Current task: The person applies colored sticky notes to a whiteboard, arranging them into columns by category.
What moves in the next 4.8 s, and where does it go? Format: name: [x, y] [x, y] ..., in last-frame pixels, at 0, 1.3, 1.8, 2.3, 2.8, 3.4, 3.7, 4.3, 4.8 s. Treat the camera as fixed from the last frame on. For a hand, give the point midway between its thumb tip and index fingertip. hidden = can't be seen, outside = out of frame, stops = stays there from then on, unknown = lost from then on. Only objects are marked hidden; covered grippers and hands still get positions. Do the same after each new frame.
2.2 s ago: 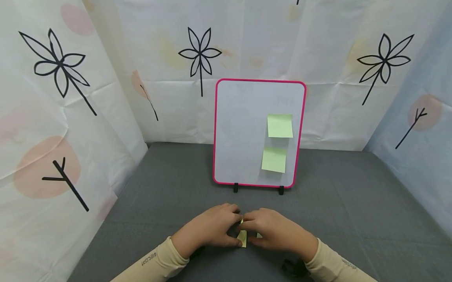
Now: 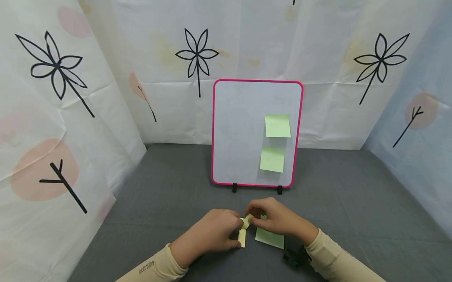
narrow yellow sticky note: [246, 221] [248, 217] [249, 215] [251, 212] [255, 206] [256, 192] [255, 178] [244, 149] [245, 127]
left hand: [236, 243] [238, 247] [238, 246] [238, 246] [238, 247] [240, 244] [242, 238] [235, 207] [237, 176]
right hand: [246, 221] [249, 214] [253, 211] [255, 209] [260, 203] [262, 192] [261, 181] [248, 154] [248, 134]

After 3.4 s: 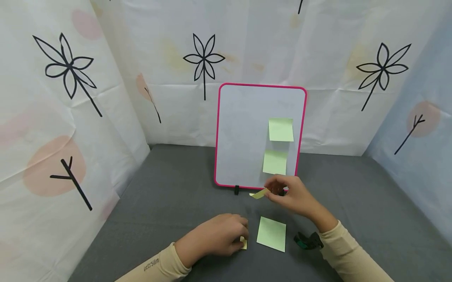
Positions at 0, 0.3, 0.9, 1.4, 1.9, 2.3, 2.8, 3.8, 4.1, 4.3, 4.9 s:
narrow yellow sticky note: [259, 194] [258, 180] [248, 151] [250, 130] [250, 121] [249, 123] [248, 124] [249, 128] stops
left hand: [242, 245] [244, 240] [239, 208] [241, 178] [240, 158] [238, 142] [241, 134] stops
right hand: [265, 194] [264, 183] [252, 157] [252, 137] [251, 127] [250, 128] [248, 130] [247, 138] [249, 141] [250, 141] [252, 134]

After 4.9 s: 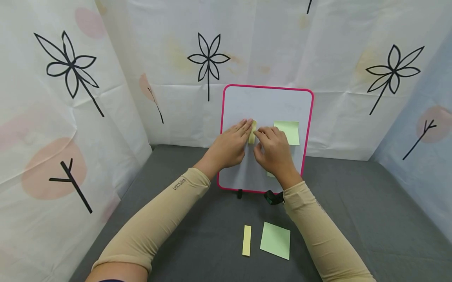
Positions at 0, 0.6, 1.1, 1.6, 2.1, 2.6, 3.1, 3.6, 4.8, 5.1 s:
right hand: [257, 137] [257, 128] [257, 127] [257, 127] [256, 127] [257, 127] [257, 127] [268, 135] [276, 165] [273, 172]

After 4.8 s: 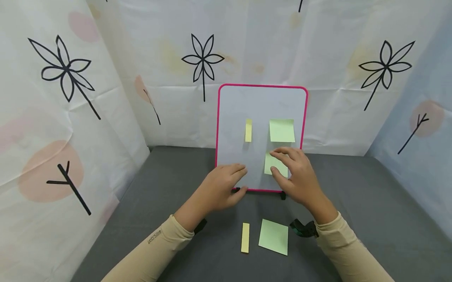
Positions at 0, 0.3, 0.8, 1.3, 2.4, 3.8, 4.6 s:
left hand: [246, 180] [245, 188] [243, 198] [242, 204] [245, 217] [242, 225] [241, 229]
right hand: [271, 162] [268, 169] [264, 180] [260, 191] [254, 213] [252, 223] [249, 233]

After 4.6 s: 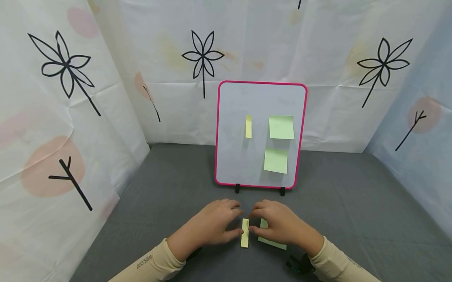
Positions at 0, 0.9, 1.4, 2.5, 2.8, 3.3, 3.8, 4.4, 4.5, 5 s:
left hand: [241, 224] [242, 232] [243, 235] [242, 238] [243, 237] stops
right hand: [249, 228] [247, 237] [246, 238] [246, 238] [246, 238] [245, 238] [245, 238] [246, 236] [246, 235] [247, 232]

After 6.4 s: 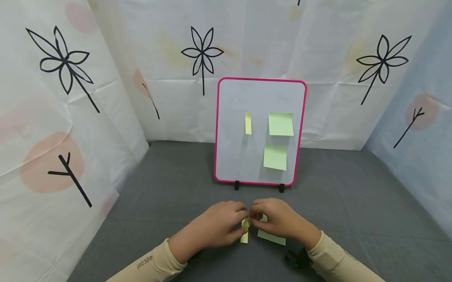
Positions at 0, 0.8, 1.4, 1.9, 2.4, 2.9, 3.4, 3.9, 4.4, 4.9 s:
narrow yellow sticky note: [246, 223] [248, 221] [249, 219] [250, 218] [251, 214] [251, 213] [252, 211] [252, 209] [253, 208] [255, 203]
left hand: [246, 227] [246, 241] [243, 244] stops
right hand: [251, 224] [251, 223] [252, 223] [253, 220] [256, 215] [258, 213] [260, 211] [262, 210] [263, 207] [264, 203]

